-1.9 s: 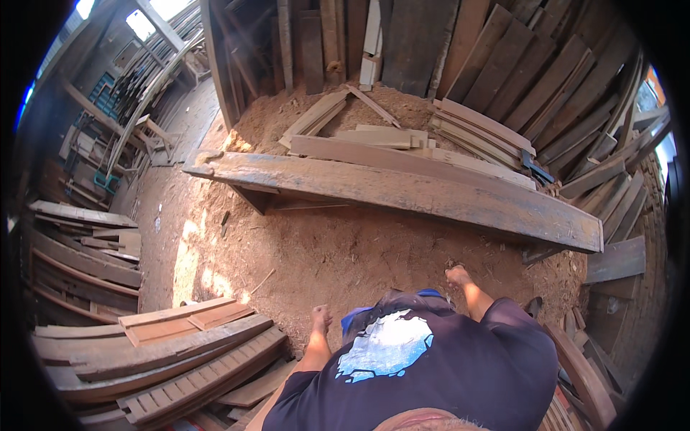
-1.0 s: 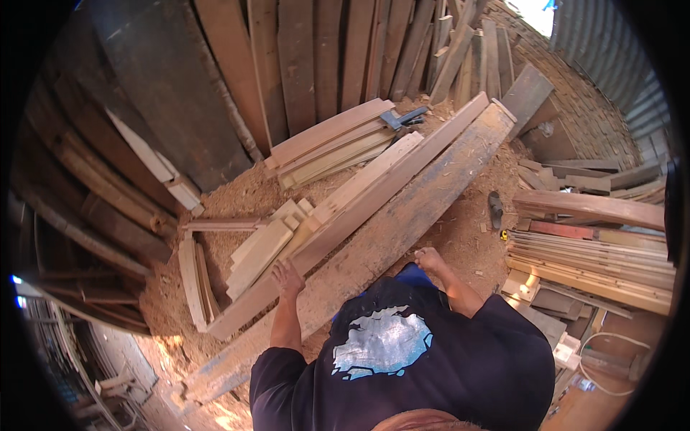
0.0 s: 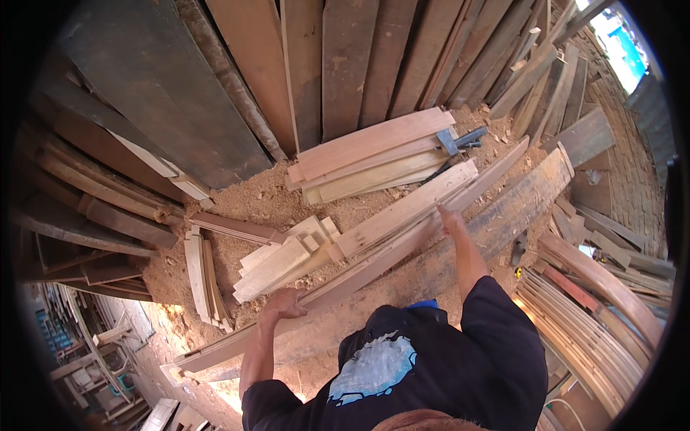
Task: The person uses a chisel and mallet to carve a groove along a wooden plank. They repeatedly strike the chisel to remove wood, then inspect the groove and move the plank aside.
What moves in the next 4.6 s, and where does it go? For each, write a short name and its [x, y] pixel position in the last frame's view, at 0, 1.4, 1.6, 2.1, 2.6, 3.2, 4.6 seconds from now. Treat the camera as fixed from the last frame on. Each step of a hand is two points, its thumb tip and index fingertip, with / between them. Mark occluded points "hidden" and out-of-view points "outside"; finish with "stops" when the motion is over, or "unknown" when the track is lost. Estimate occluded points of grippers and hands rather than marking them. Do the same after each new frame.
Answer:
long reddish wooden plank: [367, 269] [387, 288] [381, 303] [375, 306] [379, 311] [372, 293] [436, 257]
left hand: [306, 314]/[302, 294] [281, 350]/[279, 329] [272, 358]/[270, 337] [325, 337]/[328, 312] [311, 348]/[315, 324] [311, 338]/[305, 313] [383, 304]/[375, 279]
right hand: [437, 205]/[443, 216] [413, 273]/[421, 269] [396, 295]/[402, 292] [404, 290]/[405, 291] [414, 289]/[421, 289] [397, 274]/[398, 271] [455, 317]/[451, 320]

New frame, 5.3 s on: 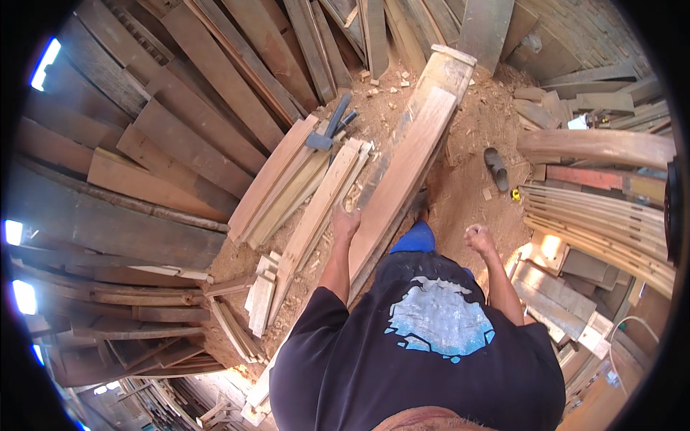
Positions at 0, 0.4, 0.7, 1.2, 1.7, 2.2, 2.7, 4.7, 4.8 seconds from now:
hatchet with dark handle: [328, 129] [328, 129] [333, 131] [332, 120] [405, 146] [422, 149] [444, 176] [524, 155] [499, 151]
chisel with dark round handle: [343, 125] [343, 125] [343, 125] [343, 125] [343, 125] [343, 125] [343, 125] [443, 82] [451, 87]
left hand: [357, 211]/[339, 199] [338, 149]/[325, 139] [337, 147]/[328, 137] [339, 136]/[330, 133] [412, 155]/[418, 144] [358, 151]/[359, 136] [341, 162]/[339, 153] [451, 93]/[443, 74] [460, 100]/[452, 83]
right hand: [467, 231]/[466, 234] [479, 227]/[477, 231] [472, 244]/[472, 250] [457, 195]/[457, 201] [421, 133]/[406, 153] [420, 162]/[419, 167] [438, 194]/[440, 194] [506, 152]/[507, 154] [482, 145]/[481, 149]

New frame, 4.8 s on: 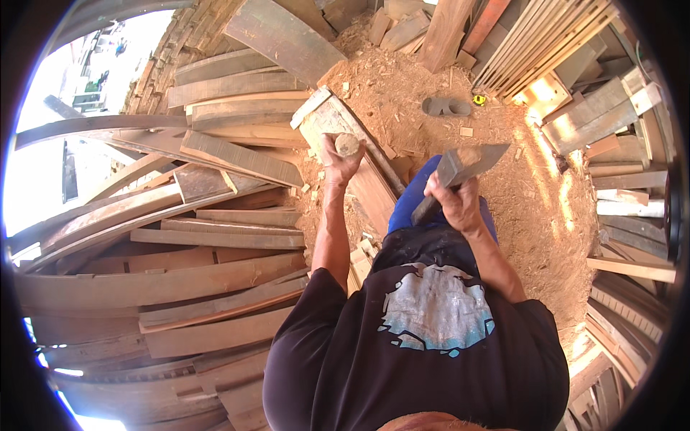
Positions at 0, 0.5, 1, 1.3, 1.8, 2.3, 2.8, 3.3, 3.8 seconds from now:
hatchet with dark handle: [453, 175] [436, 223] [464, 205] [487, 182] [354, 122] [341, 132] [355, 128] [423, 176] [439, 199]
chisel with dark round handle: [346, 145] [338, 127] [342, 125] [355, 135] [343, 143] [339, 147] [345, 144] [354, 126] [354, 140]
left hand: [364, 142]/[341, 140] [359, 125]/[348, 121] [358, 125]/[348, 117] [369, 134]/[360, 124] [360, 139]/[353, 126] [360, 142]/[350, 125] [363, 145]/[354, 130] [374, 134]/[366, 126] [377, 140]/[364, 132]
right hand: [433, 181]/[436, 182] [405, 232]/[409, 230] [410, 201]/[417, 203] [407, 166]/[420, 159] [361, 138]/[364, 123] [350, 152]/[344, 134] [359, 149]/[363, 131] [393, 192]/[396, 181] [408, 205]/[412, 197]

